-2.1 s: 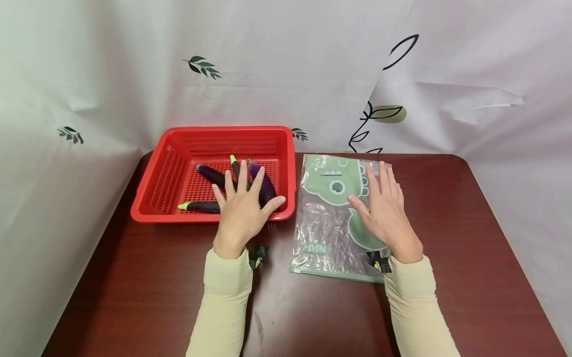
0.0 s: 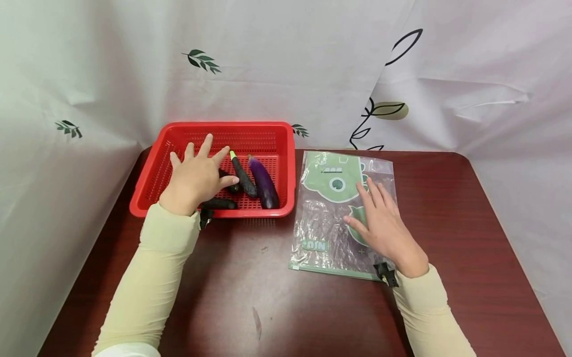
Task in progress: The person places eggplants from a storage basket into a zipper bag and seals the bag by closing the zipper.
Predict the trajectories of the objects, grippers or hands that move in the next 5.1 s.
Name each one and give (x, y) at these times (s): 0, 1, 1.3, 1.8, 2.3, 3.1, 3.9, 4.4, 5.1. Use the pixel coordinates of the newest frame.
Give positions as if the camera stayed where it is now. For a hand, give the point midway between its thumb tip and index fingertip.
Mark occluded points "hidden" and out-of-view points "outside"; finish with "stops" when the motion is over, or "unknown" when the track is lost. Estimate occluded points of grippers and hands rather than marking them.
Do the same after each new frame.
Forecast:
clear zipper bag with green dinosaur print: (343, 211) (343, 211) (343, 211) (343, 211) (343, 211) (346, 211) (346, 206) (346, 203) (348, 199)
left hand: (225, 163) (208, 163) (201, 164) (202, 167) (203, 171) (200, 176) (194, 176) (191, 174) (193, 170)
right hand: (350, 201) (346, 225) (345, 234) (346, 253) (348, 263) (355, 272) (355, 253) (352, 245) (353, 235)

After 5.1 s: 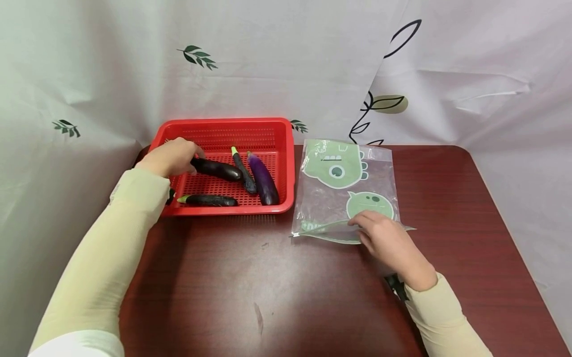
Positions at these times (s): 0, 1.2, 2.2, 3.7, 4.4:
smooth dark purple eggplant: (214, 168) (226, 167) (263, 178) (306, 203) (321, 212)
left hand: (192, 167) (205, 170) (239, 180) (287, 205) (302, 213)
right hand: (353, 230) (358, 222) (358, 218) (358, 217) (366, 207)

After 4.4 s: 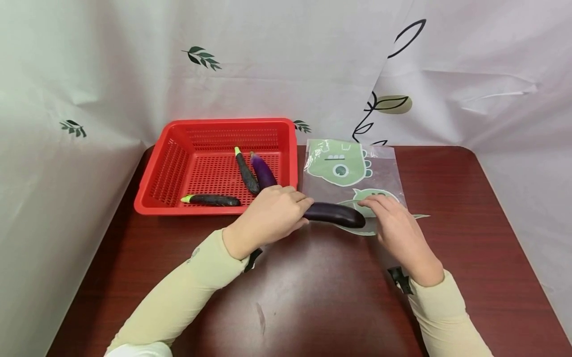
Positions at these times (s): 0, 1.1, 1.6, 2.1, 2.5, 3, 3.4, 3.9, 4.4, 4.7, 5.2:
smooth dark purple eggplant: (324, 212) (336, 213) (341, 215) (347, 217) (351, 214) (353, 210) (356, 210) (357, 208) stops
left hand: (305, 214) (320, 205) (324, 211) (333, 215) (339, 217) (344, 219) (348, 222) (350, 216) stops

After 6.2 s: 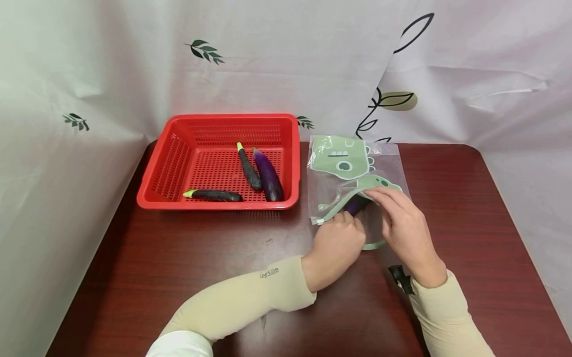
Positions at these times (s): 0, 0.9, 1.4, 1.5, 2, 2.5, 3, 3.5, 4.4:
left hand: (350, 226) (333, 223) (314, 219) (308, 215) (280, 200) (251, 190) (226, 184) (212, 187) (197, 193)

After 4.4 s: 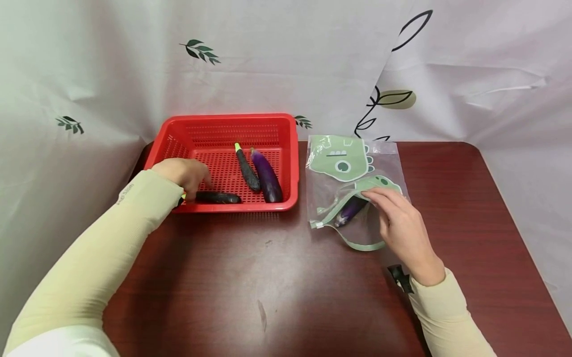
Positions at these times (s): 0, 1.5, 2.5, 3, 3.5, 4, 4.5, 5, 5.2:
dark wrinkled vegetable with green stem: (212, 197) (212, 197) (212, 194) (213, 187) (215, 183) (212, 180) (214, 176) (216, 173) (219, 173)
left hand: (194, 195) (192, 191) (192, 192) (190, 190) (193, 186) (189, 187) (191, 181) (194, 182) (198, 182)

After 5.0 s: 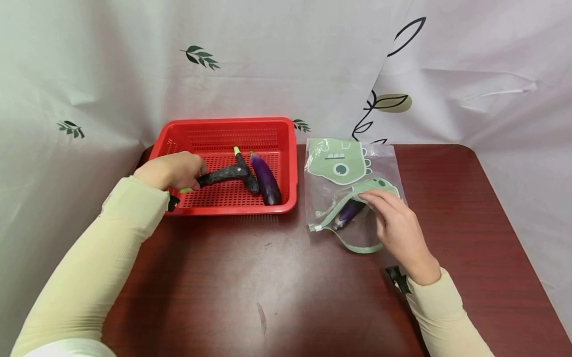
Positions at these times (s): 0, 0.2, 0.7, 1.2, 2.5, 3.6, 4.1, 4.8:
dark wrinkled vegetable with green stem: (216, 177) (219, 176) (224, 174) (233, 176) (265, 193) (298, 211) (313, 221) (330, 225)
left hand: (194, 186) (197, 185) (202, 187) (210, 190) (244, 206) (274, 229) (287, 239) (303, 243)

